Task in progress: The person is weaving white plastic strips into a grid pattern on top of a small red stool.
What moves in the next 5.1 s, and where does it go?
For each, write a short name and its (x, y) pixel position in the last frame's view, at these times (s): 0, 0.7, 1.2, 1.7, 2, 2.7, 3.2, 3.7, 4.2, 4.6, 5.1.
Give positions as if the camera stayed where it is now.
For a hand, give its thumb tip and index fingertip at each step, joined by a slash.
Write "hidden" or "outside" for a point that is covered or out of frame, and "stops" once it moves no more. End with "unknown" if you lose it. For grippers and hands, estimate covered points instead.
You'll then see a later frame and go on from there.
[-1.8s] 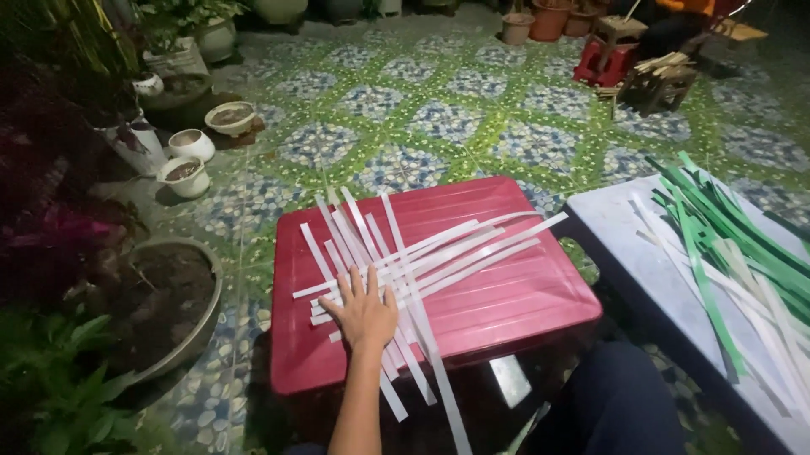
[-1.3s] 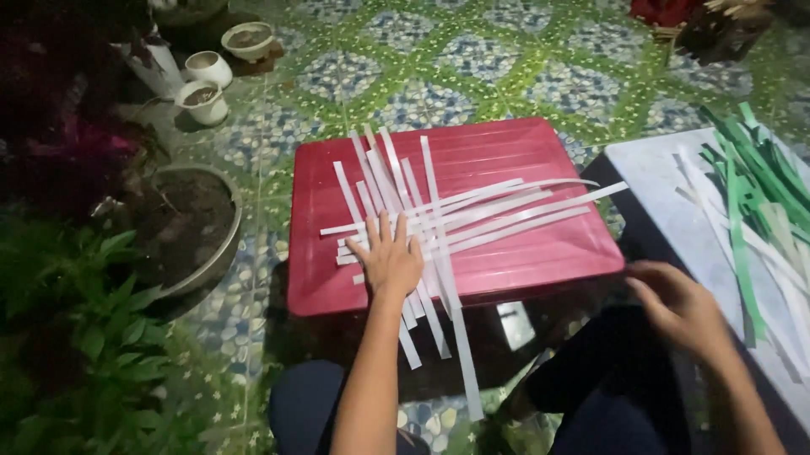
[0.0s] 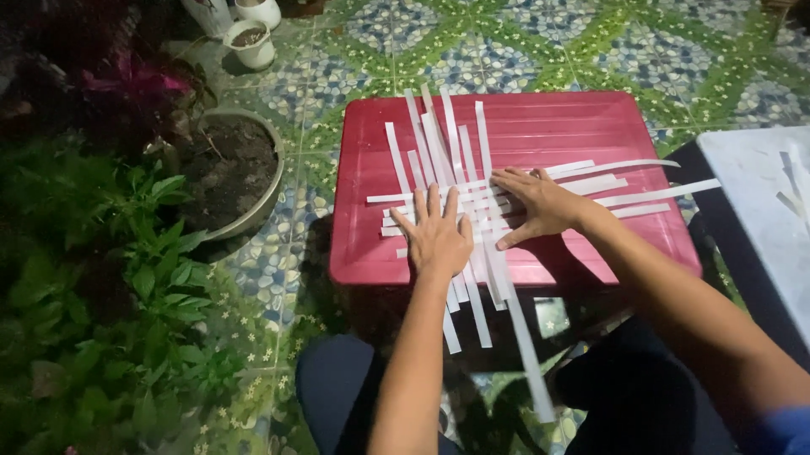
right hand: (498, 254)/(493, 178) (497, 257)/(481, 182) (486, 256)/(467, 180) (486, 254)/(463, 182) (488, 254)/(463, 171) (504, 254)/(483, 166) (500, 253)/(477, 170) (502, 250)/(473, 183) (500, 251)/(464, 182) stops

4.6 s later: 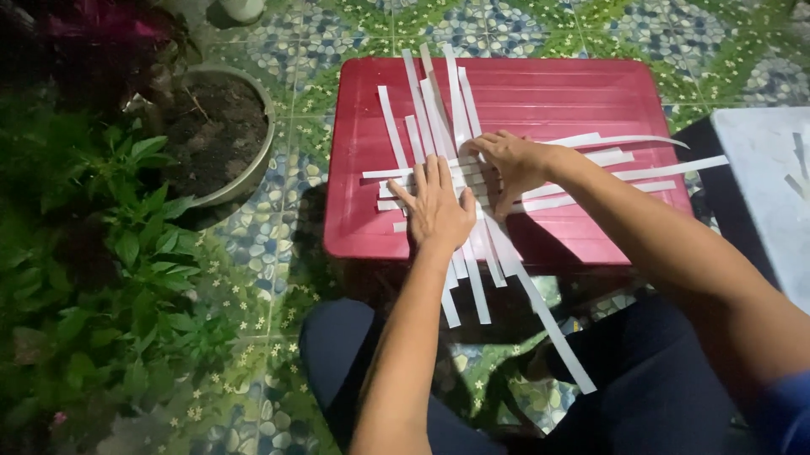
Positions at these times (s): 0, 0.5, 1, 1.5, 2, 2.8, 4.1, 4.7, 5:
left hand: (468, 193)/(441, 160) (469, 195)/(443, 162) (470, 192)/(443, 162) (477, 195)/(465, 162) (476, 195)/(464, 165) (476, 194)/(466, 165) (475, 194)/(451, 157) (476, 193)/(472, 169) (479, 194)/(479, 180)

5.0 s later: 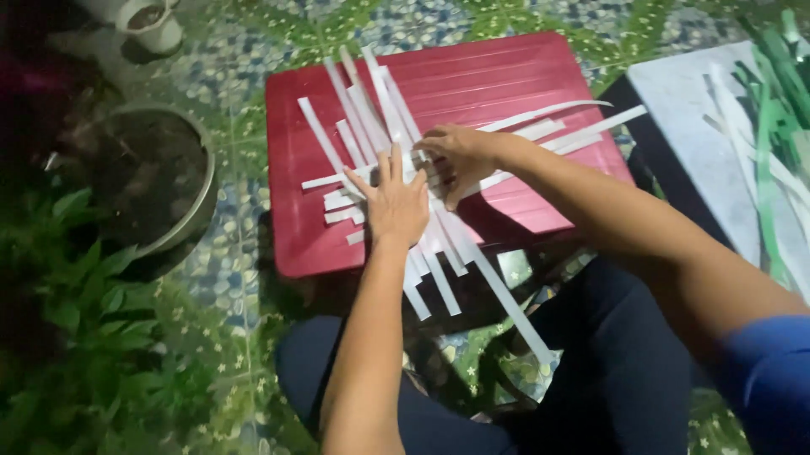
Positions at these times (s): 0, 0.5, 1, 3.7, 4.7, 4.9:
long white plastic strip: hidden hidden (798, 234) (785, 207) (634, 316) (603, 313)
left hand: (425, 187)/(424, 174) (424, 190)/(433, 165) (428, 190)/(431, 159) (421, 187)/(426, 162) stops
right hand: (454, 210)/(417, 146) (462, 200)/(456, 126) (745, 180)/(770, 178) (777, 108)/(768, 84) (589, 261)/(570, 232) (561, 254)/(546, 221)

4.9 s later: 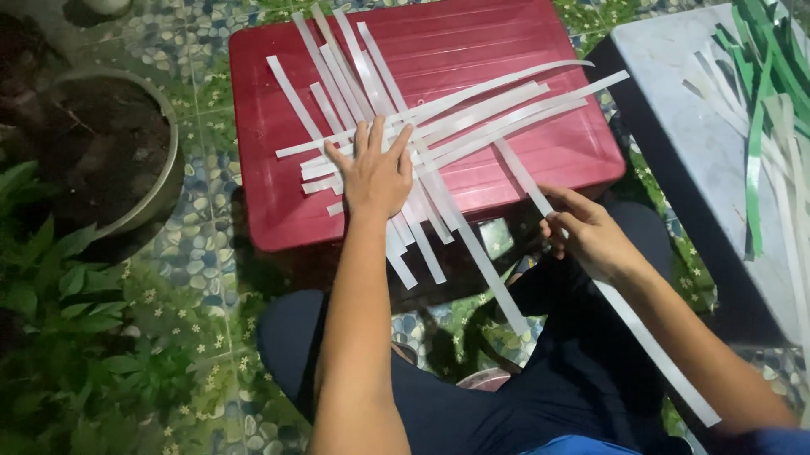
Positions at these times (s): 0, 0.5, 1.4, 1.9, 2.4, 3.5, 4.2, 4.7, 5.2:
long white plastic strip: (595, 274) (600, 282) (579, 260) (550, 262) (538, 258) (518, 265) (484, 277) (482, 270) (485, 267)
left hand: (404, 154)/(411, 131) (406, 155)/(410, 129) (404, 156)/(410, 133) (404, 157)/(411, 134) (405, 158)/(411, 134) (402, 167)/(435, 143) (409, 166)/(448, 143) (408, 163)/(443, 146) (394, 170)/(439, 143)
right hand: (554, 217)/(538, 185) (568, 241)/(545, 212) (540, 213)/(523, 178) (511, 219)/(501, 183) (508, 219)/(492, 183) (487, 221)/(472, 189) (458, 147)/(450, 120) (462, 133)/(454, 116) (454, 121)/(463, 114)

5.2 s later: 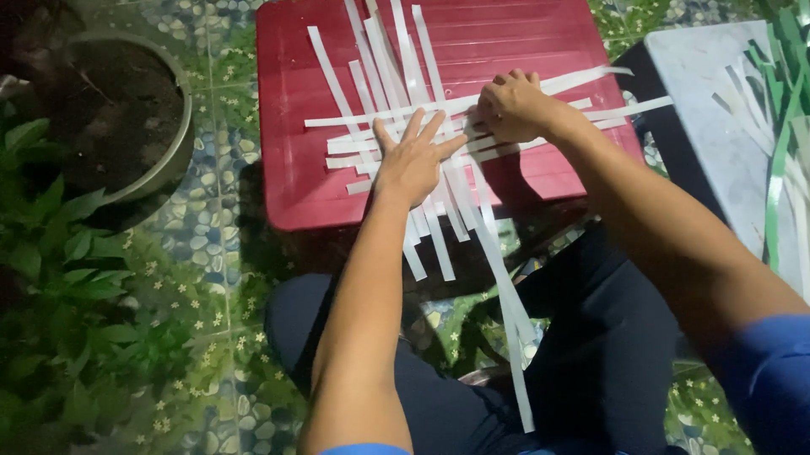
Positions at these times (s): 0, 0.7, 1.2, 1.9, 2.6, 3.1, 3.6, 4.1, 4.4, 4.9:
long white plastic strip: (497, 268) (501, 273) (536, 253) (542, 239) (529, 217) (522, 216) (538, 209) stops
left hand: (418, 162)/(466, 139) (415, 165)/(461, 143) (415, 163)/(463, 140) (415, 161)/(464, 139) (417, 161)/(462, 140) (416, 161)/(459, 138) (423, 159)/(444, 162) (417, 159)/(457, 150) (422, 159)/(453, 155) (430, 145)/(429, 103)
right hand: (479, 117)/(489, 111) (463, 128)/(472, 122) (478, 128)/(474, 122) (480, 133)/(475, 120) (461, 102)/(460, 92) (454, 109)/(460, 95) (447, 102)/(451, 92) (444, 106)/(452, 105) (448, 109)/(448, 100) (464, 96)/(450, 96)

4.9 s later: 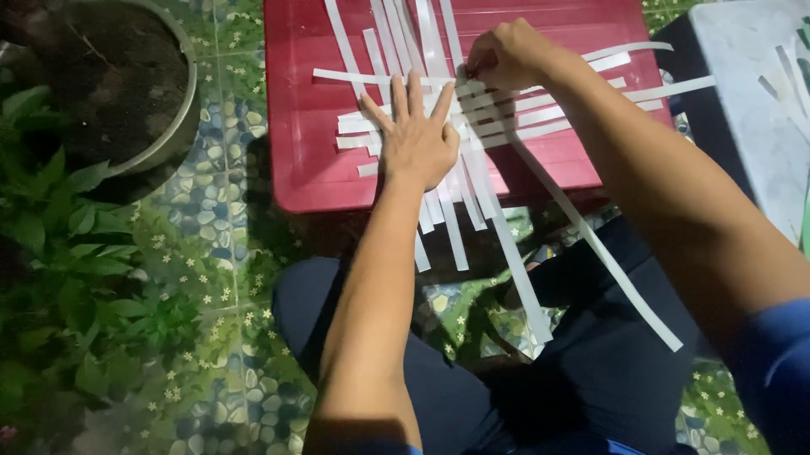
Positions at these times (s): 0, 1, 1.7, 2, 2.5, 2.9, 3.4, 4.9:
long white plastic strip: (561, 197) (570, 190) (579, 188) (577, 184) (587, 175) (599, 172) (606, 161) (593, 182)
right hand: (489, 71)/(473, 70) (477, 82)/(472, 78) (482, 89)/(480, 77) (481, 89)/(477, 74) (477, 88)/(476, 76) (482, 79)/(470, 73) (482, 87)/(471, 71) (583, 168)/(583, 167)

